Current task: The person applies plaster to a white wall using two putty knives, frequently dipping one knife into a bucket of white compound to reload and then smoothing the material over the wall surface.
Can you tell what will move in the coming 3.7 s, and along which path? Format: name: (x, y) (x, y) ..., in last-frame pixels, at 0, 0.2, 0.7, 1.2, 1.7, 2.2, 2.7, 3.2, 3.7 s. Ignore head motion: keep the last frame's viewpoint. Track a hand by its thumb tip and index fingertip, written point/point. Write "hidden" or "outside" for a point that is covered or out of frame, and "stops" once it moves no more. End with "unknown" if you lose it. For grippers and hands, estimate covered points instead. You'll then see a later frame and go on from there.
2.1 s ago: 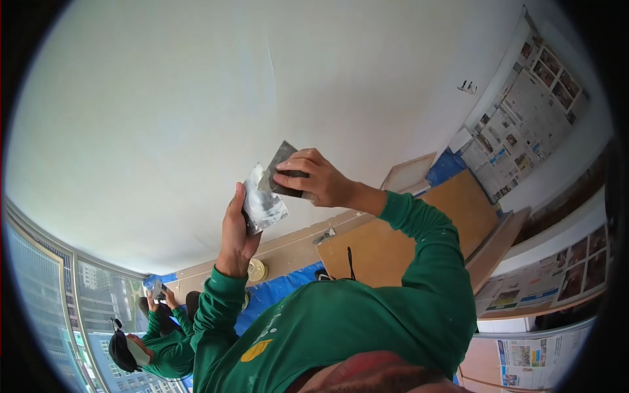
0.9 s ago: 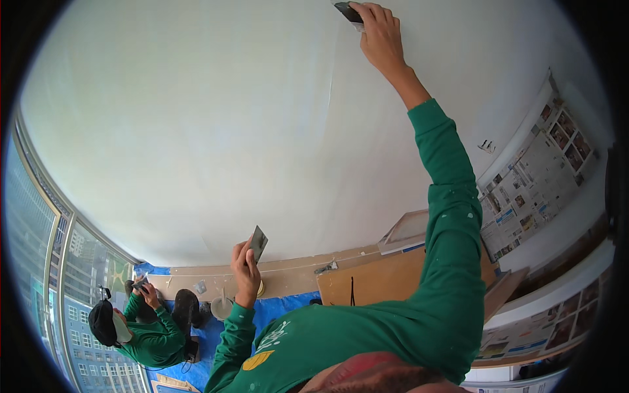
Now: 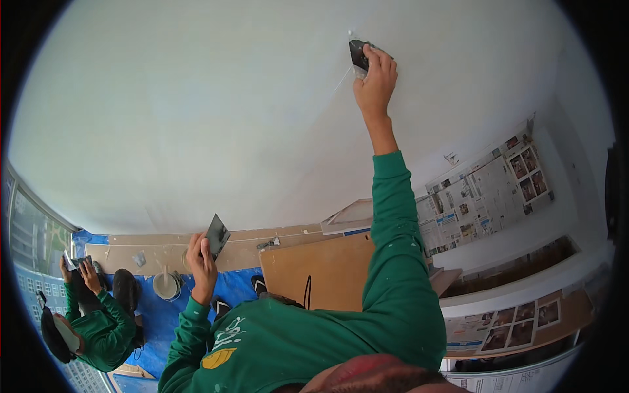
wide steel putty blade with dark patch: (364, 55) (337, 95) (293, 150) (295, 211) (341, 177) (332, 172) outside (394, 12) (338, 86)
steel putty blade smeared with plaster: (216, 236) (216, 235) (206, 250) (246, 218) (259, 203) (257, 196) (201, 259) (196, 255) (186, 253)
left hand: (204, 238)/(210, 231) (204, 237)/(209, 231) (193, 253)/(198, 250) (219, 202)/(244, 202) (224, 205)/(242, 190) (253, 218)/(264, 198) (190, 263)/(194, 266) (184, 257)/(189, 265) (174, 255)/(179, 261)
right hand: (365, 73)/(366, 49) (335, 111)/(336, 87) (289, 163)/(291, 144) (295, 217)/(289, 202) (339, 193)/(339, 170) (355, 160)/(335, 151) (421, 0)/outside (404, 22)/outside (338, 103)/(337, 77)

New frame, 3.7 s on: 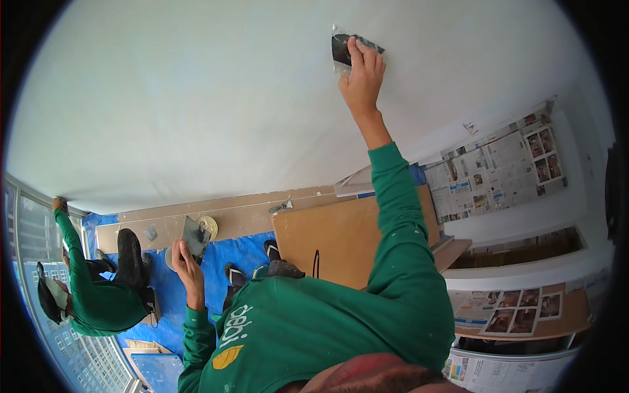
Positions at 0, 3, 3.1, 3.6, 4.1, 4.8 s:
wide steel putty blade with dark patch: (352, 51) outside outside outside (333, 89) outside
steel putty blade smeared with plaster: (195, 238) (210, 242) (206, 247) (191, 268) (185, 279) (182, 275)
left hand: (182, 242)/(188, 246) (183, 236)/(198, 219) (180, 245)/(192, 229) (174, 269)/(180, 257) (167, 281)/(172, 270) (167, 281)/(168, 267)
right hand: (353, 69)/(351, 41) (472, 3)/outside outside (413, 14)/outside (333, 99)/(331, 81) outside

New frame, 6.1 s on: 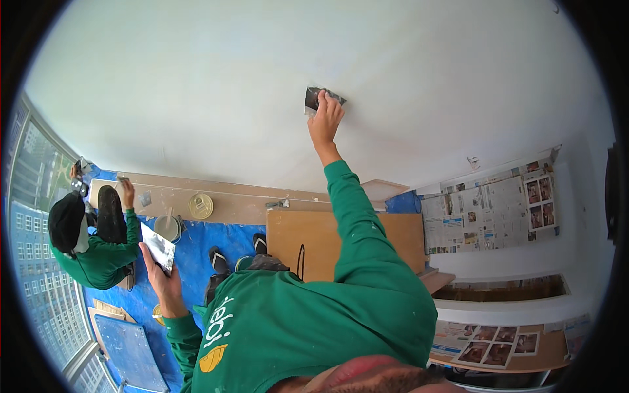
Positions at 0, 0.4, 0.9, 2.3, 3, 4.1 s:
wide steel putty blade with dark patch: (320, 100) (288, 126) (318, 177) (225, 157) (169, 181) (227, 192)
steel putty blade smeared with plaster: (158, 248) (173, 237) (251, 172) (214, 190) (171, 219) (238, 227)
left hand: (141, 248)/(148, 238) (156, 233)/(165, 219) (232, 164)/(252, 158) (201, 187)/(205, 178) (162, 226)/(160, 217) (220, 236)/(224, 222)
right hand: (317, 112)/(322, 91) (288, 133)/(289, 129) (319, 198)/(315, 174) (414, 128)/(427, 131) (395, 137)/(396, 144) (265, 177)/(237, 191)

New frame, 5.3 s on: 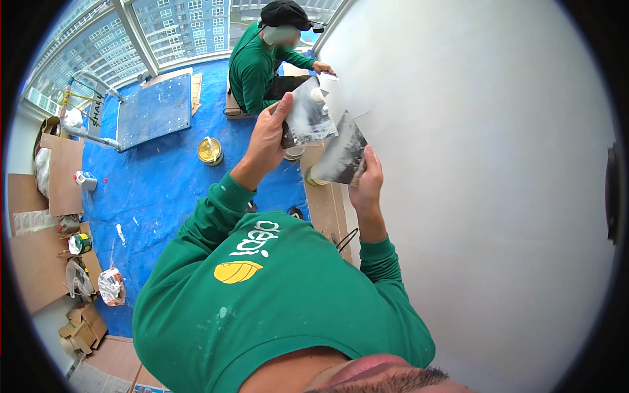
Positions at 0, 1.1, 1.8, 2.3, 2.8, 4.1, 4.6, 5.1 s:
wide steel putty blade with dark patch: (342, 154) (371, 140) (396, 158) (397, 157) (411, 146) (384, 162) (393, 122) (390, 118)
steel putty blade smeared with plaster: (309, 116) (346, 146) (360, 133) (363, 150) (344, 153) (333, 119) (368, 107) (356, 113)
left hand: (287, 95)/(304, 102) (357, 157)/(358, 160) (341, 125)/(347, 131) (360, 143)/(352, 148) (327, 136)/(335, 147) (314, 106)/(320, 119) (362, 101)/(358, 110) (341, 97)/(349, 106)
right hand: (359, 146)/(348, 149) (399, 142)/(386, 136) (406, 165)/(410, 155) (406, 162)/(409, 153) (423, 157)/(423, 150) (400, 168)/(395, 161) (407, 128)/(401, 127) (395, 129)/(391, 121)

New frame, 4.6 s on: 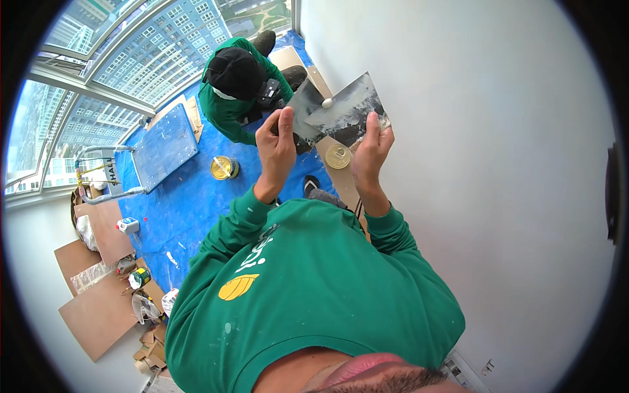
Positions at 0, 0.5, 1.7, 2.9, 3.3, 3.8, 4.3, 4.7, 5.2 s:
wide steel putty blade with dark patch: (351, 112) (350, 105) (304, 142) (280, 148) (273, 151) (270, 150) (272, 147) (277, 140) (288, 128)
steel putty blade smeared with plaster: (305, 112) (307, 114) (295, 146) (286, 156) (280, 158) (279, 157) (281, 154) (289, 145) (296, 137)
plaster-coated wooden stirring stick: hidden hidden (307, 128) (307, 128) (310, 140) (309, 144) (314, 143) (325, 140) (317, 144)
left hand: (288, 112)/(297, 118) (280, 106)/(297, 108) (288, 140)/(293, 147) (275, 152)/(281, 157) (272, 153)/(277, 160) (271, 152)/(274, 161) (275, 147)/(276, 158) (283, 137)/(284, 147) (286, 129)/(290, 141)
right hand: (373, 114)/(365, 114) (359, 118)/(355, 107) (310, 151)/(307, 142) (313, 124)/(312, 119) (320, 143)/(323, 140) (315, 143)/(316, 149) (325, 145)/(325, 150) (346, 143)/(346, 150) (343, 152)/(342, 154)

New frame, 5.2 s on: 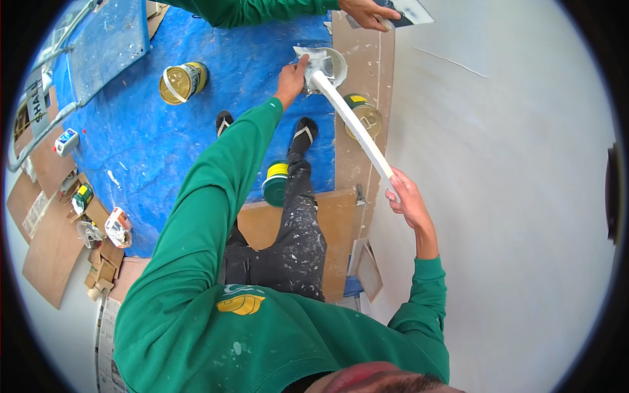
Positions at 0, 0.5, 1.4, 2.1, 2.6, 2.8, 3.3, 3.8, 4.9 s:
wide steel putty blade with dark patch: (309, 54) (305, 52) (316, 50) (305, 47) (332, 60) (352, 74) (496, 175) (482, 381) (432, 388)
steel putty blade smeared with plaster: (317, 75) (314, 75) (319, 76) (304, 76) (311, 81) (312, 80) (423, 206) outside outside
plaster-coated wooden stirring stick: (356, 130) (357, 125) (362, 132) (352, 90) (364, 88) (364, 88) hidden hidden hidden
left hand: (306, 57)/(304, 75) (300, 56)/(299, 75) (307, 55)/(306, 72) (291, 53)/(284, 75) (295, 53)/(303, 67) (301, 52)/(307, 71) (453, 150)/(432, 170) outside outside
right hand: (391, 178)/(385, 167) (381, 192)/(386, 170) (385, 204)/(391, 183) (365, 103)/(370, 97) (332, 75)/(323, 75) (349, 92)/(351, 88) (450, 204)/(499, 204) (454, 388)/(456, 378) (419, 385)/(416, 390)

